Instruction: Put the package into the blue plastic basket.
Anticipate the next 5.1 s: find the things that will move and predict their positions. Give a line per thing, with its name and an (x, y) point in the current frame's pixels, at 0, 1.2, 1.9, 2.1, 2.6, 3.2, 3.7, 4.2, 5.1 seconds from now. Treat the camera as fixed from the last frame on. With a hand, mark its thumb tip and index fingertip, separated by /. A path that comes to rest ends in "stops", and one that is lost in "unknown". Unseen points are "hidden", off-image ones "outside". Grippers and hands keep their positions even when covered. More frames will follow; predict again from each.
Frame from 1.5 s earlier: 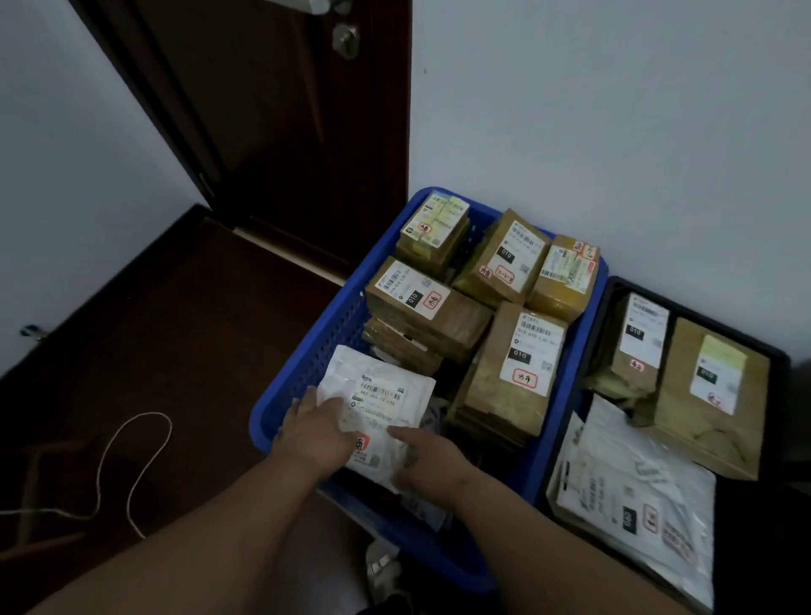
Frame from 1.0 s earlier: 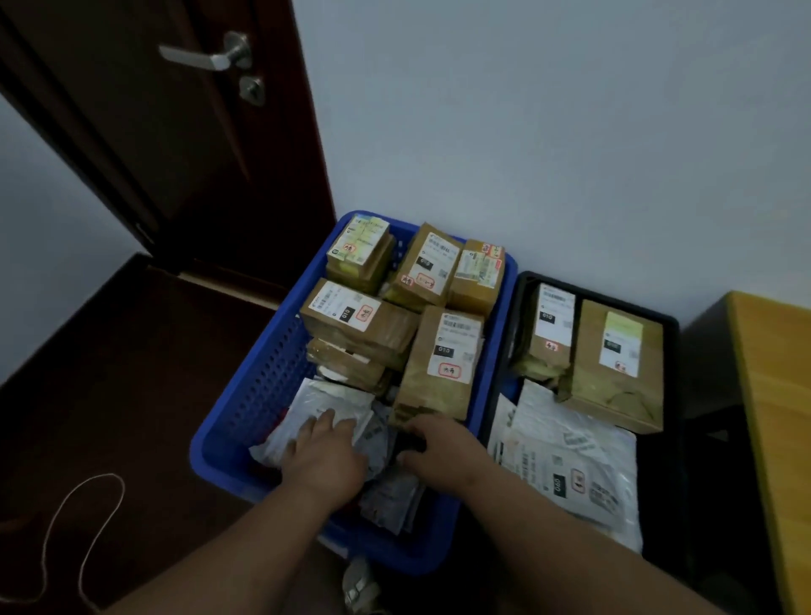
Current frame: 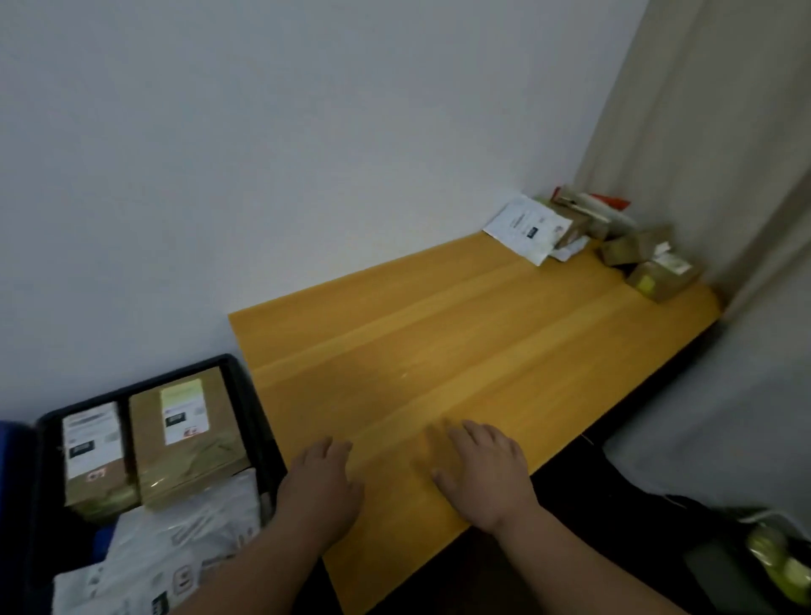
white mailer with 010 label: (527, 228) (527, 228) (527, 228) (528, 234) (527, 265) (493, 297) (470, 314) (417, 360) (145, 611)
left hand: (363, 471)/(349, 431) (506, 330)/(486, 313) (536, 280)/(511, 273) (533, 278)/(509, 273) (532, 263)/(509, 271) (498, 308)/(486, 292) (488, 330)/(473, 314) (434, 386)/(418, 367) outside
right hand: (428, 462)/(445, 418) (556, 317)/(556, 307) (563, 236)/(572, 229) (555, 235)/(561, 239) (556, 261)/(552, 253) (537, 285)/(528, 283) (519, 302)/(510, 294) (474, 350)/(460, 336) (202, 568)/(171, 555)

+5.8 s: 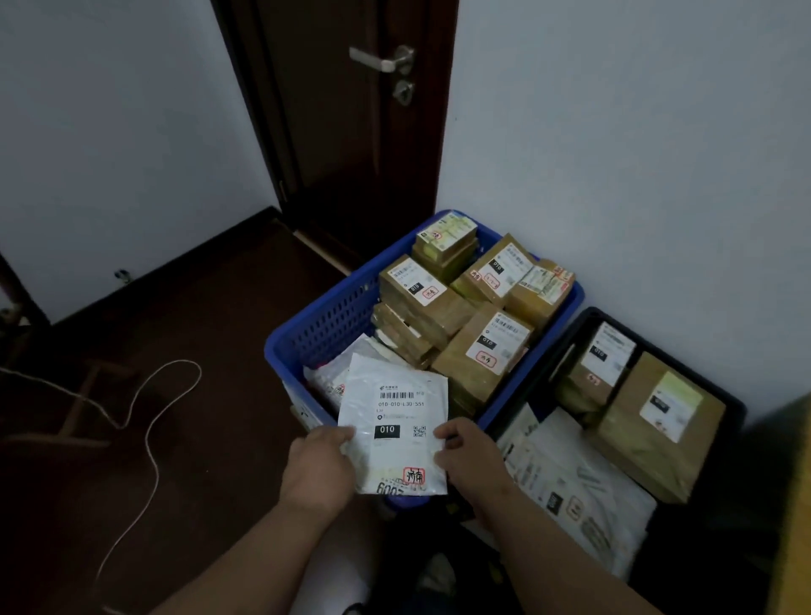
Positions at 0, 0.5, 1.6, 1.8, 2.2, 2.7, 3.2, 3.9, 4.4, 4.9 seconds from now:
white mailer with 010 label: (394, 426) (371, 371) (348, 356) (349, 363) stops
left hand: (336, 456)/(350, 426) (331, 376)/(335, 350) (359, 365)/(371, 341) (423, 411)/(434, 379) outside/(670, 598) outside outside unknown
right hand: (444, 456)/(437, 439) (395, 392)/(394, 377) (381, 395)/(383, 391) (453, 439)/(469, 426) outside outside unknown

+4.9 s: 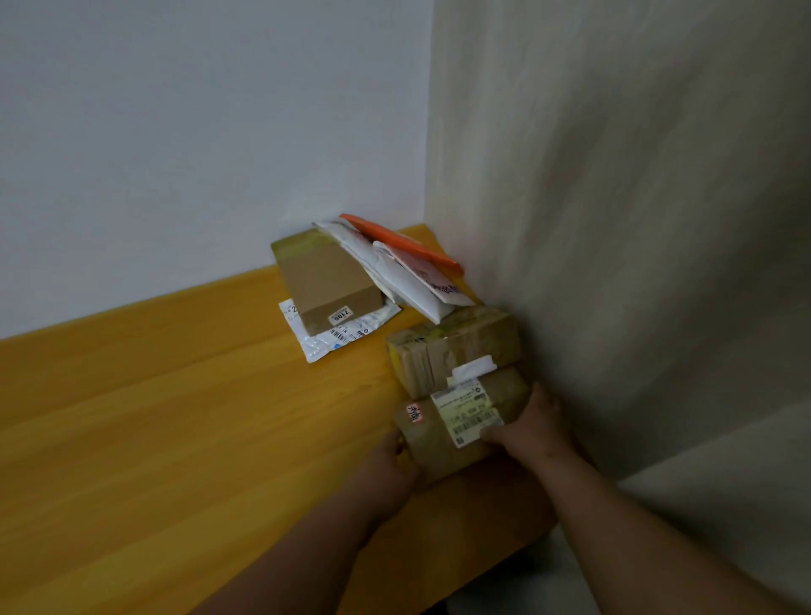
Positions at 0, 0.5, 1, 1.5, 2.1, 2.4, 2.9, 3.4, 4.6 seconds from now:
cardboard box with yellowish label: (463, 422) (326, 485) (56, 529) (13, 513) outside outside outside hidden hidden
left hand: (422, 456)/(411, 416) (251, 514)/(250, 494) outside outside outside outside unknown
right hand: (478, 432)/(535, 381) (348, 509)/(392, 446) (142, 498)/(146, 498) (68, 466)/(130, 425) outside outside outside unknown

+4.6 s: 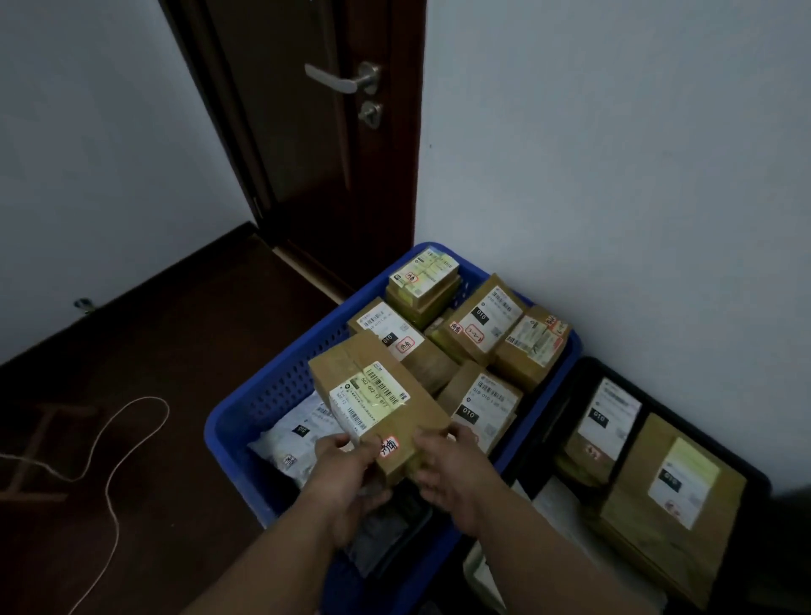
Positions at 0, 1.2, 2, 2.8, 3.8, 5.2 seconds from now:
cardboard box with yellowish label: (375, 401) (396, 335) (394, 323) stops
left hand: (380, 442)/(360, 436) (385, 358)/(392, 350) (455, 474)/(446, 454) outside unknown
right hand: (408, 431)/(428, 424) (407, 355)/(422, 348) (484, 486)/(493, 478) outside unknown

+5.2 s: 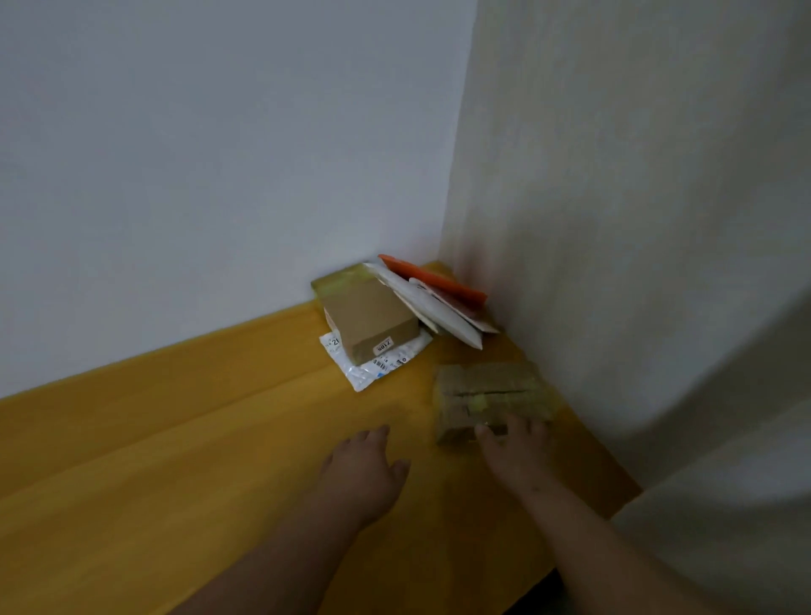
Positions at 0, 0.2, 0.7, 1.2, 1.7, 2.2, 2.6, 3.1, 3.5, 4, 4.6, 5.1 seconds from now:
worn taped cardboard box: (492, 399) (484, 402) (437, 424) (288, 449) (131, 542) (116, 585) (130, 604) outside outside outside hidden hidden
left hand: (407, 454)/(385, 418) (438, 428)/(409, 400) (404, 421)/(408, 417) (184, 487)/(186, 472) outside outside outside outside unknown
right hand: (478, 424)/(507, 413) (507, 395)/(540, 374) (471, 427)/(482, 396) (317, 452)/(329, 421) (142, 611)/(185, 518) (147, 533)/(181, 543) (163, 512)/(148, 554) outside outside unknown

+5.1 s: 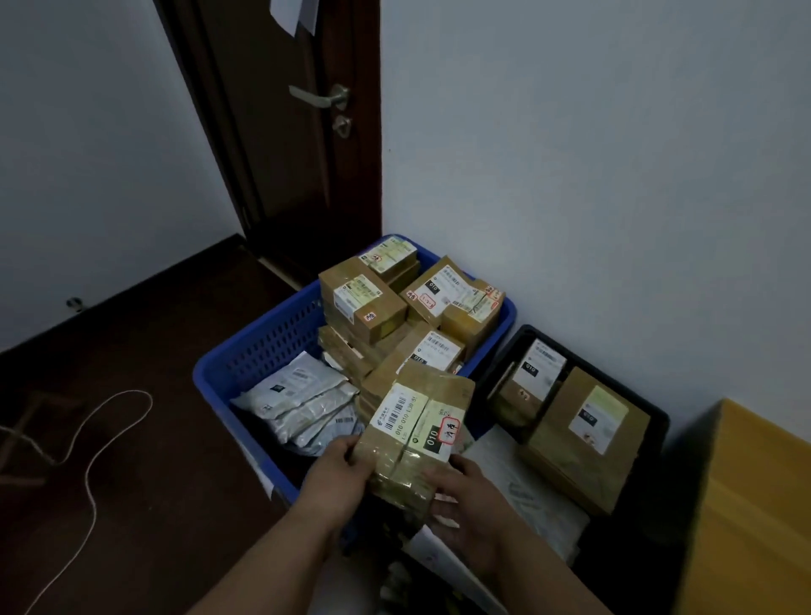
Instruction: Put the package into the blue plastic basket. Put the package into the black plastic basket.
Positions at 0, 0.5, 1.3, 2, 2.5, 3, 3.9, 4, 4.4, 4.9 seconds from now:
worn taped cardboard box: (416, 434) (412, 349) (409, 342) (409, 342) hidden hidden hidden hidden hidden hidden
left hand: (368, 452)/(369, 438) (372, 369)/(377, 353) (370, 365)/(386, 344) (562, 526)/(560, 483) outside outside unknown
right hand: (419, 473)/(433, 458) (411, 372)/(433, 361) (395, 398)/(408, 391) (587, 574)/(612, 571) outside unknown

